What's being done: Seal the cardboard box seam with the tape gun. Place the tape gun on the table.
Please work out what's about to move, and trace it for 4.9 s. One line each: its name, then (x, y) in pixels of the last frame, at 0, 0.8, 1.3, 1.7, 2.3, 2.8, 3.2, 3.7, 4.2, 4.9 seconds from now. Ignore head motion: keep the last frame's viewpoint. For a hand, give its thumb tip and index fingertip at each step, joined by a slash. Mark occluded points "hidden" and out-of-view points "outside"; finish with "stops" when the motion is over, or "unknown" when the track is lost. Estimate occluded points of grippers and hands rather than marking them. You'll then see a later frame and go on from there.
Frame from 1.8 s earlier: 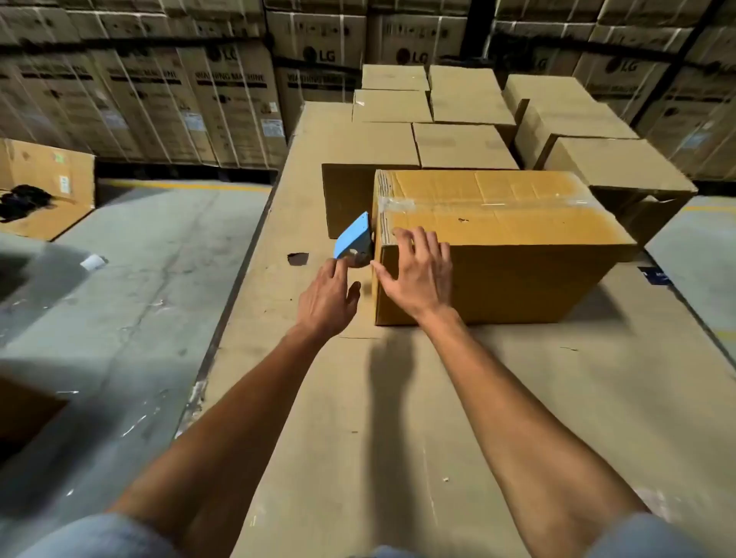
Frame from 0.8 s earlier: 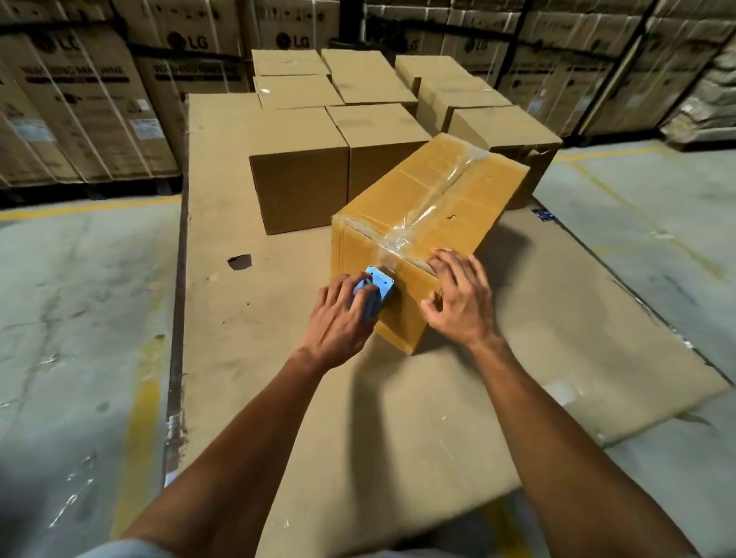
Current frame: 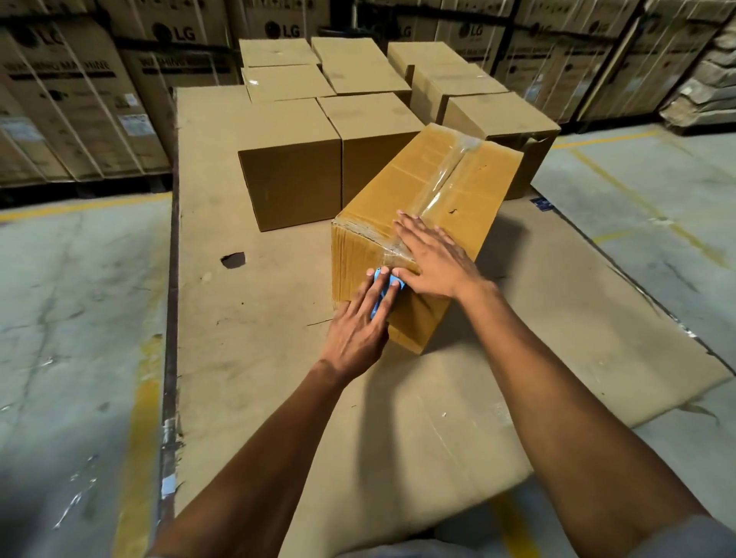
blue tape gun with tape roll: (383, 291) (381, 301) (382, 295) (380, 293) (380, 291) (383, 296) (380, 312) (369, 326) (331, 318) (273, 328)
left hand: (383, 326)/(391, 279) (375, 337)/(387, 292) (381, 332)/(386, 291) (368, 322)/(383, 292) (363, 329)/(384, 291) (377, 327)/(387, 288) (382, 334)/(385, 299) (354, 306)/(355, 279) (325, 284)/(337, 269) (291, 342)/(283, 308)
right hand: (396, 270)/(396, 220) (393, 285)/(398, 219) (393, 291)/(396, 218) (393, 290)/(396, 219) (395, 287)/(396, 218) (392, 285)/(396, 219) (391, 297)/(397, 219) (389, 305)/(379, 228) (356, 289)/(340, 252) (300, 344)/(299, 316)

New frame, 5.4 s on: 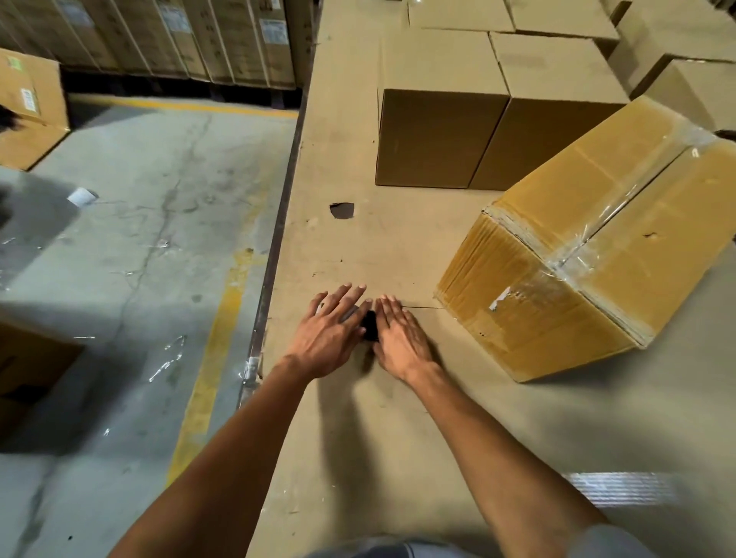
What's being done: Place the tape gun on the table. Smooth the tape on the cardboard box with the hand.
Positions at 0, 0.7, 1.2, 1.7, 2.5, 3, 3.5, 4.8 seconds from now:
left hand: (361, 328)/(367, 299) (494, 251)/(485, 197) (546, 268)/(557, 231) (527, 295)/(558, 228) (546, 273)/(563, 239) (544, 275)/(560, 239) (556, 289)/(567, 255) (553, 292)/(567, 254)
right hand: (375, 339)/(382, 297) (523, 243)/(532, 205) (566, 273)/(588, 246) (526, 309)/(586, 246) (564, 280)/(585, 248) (550, 285)/(586, 250) (582, 298)/(594, 263) (568, 306)/(597, 270)

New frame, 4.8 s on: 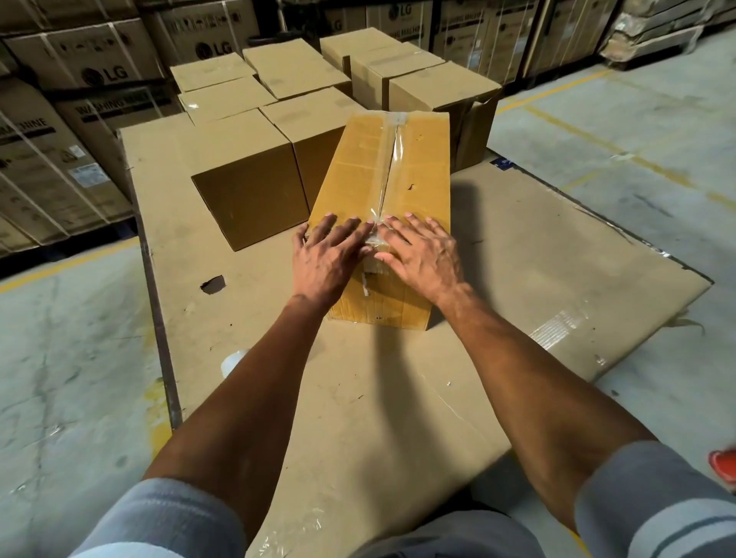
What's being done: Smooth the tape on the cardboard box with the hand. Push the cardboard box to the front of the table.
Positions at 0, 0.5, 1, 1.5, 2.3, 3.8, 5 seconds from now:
yellow-brown taped cardboard box: (386, 212) (384, 211) (384, 210) (384, 210) (384, 210) (362, 196) (345, 182)
left hand: (367, 249)/(364, 220) (360, 255)/(360, 225) (378, 258)/(370, 218) (374, 257)/(366, 226) (375, 262)/(367, 224) (357, 239)/(349, 190) (318, 279)/(308, 235)
right hand: (379, 252)/(386, 221) (388, 256)/(387, 228) (382, 260)/(381, 214) (382, 252)/(382, 218) (376, 250)/(380, 215) (408, 205)/(400, 161) (368, 240)/(359, 209)

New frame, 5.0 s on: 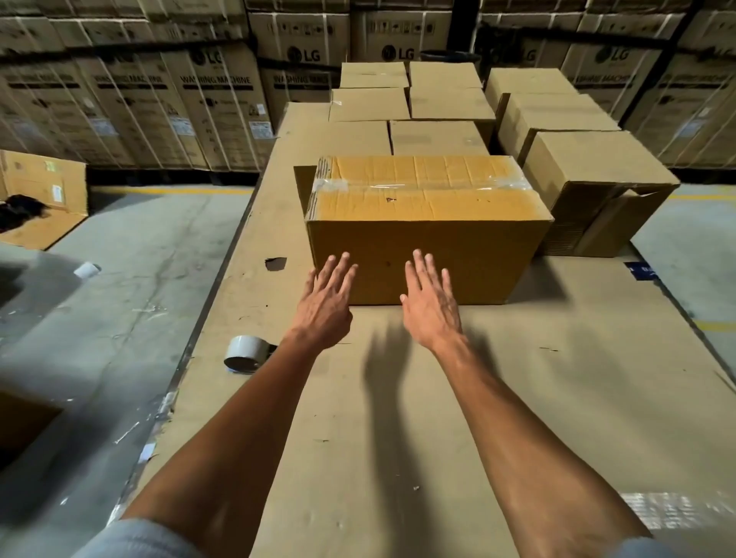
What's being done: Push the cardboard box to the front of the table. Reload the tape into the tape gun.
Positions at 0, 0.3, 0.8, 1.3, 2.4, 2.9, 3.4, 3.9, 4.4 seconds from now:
blue tape gun with tape roll: (251, 354) (251, 354) (268, 355) (272, 356) (274, 356) (278, 358) (271, 355) (281, 356) (278, 354)
left hand: (341, 307)/(351, 262) (289, 343)/(281, 307) (259, 356)/(251, 326) (257, 351)/(256, 331) (265, 356)/(267, 327) (263, 350)/(268, 328) (241, 338)/(244, 314) (264, 343)/(268, 320) (268, 352)/(262, 314)
right hand: (406, 293)/(413, 259) (335, 342)/(342, 326) (291, 355)/(301, 353) (295, 362)/(296, 361) (282, 357)/(284, 365) (296, 361)/(293, 359) (297, 358)/(297, 358) (303, 358)/(298, 356) (306, 354)/(305, 352)

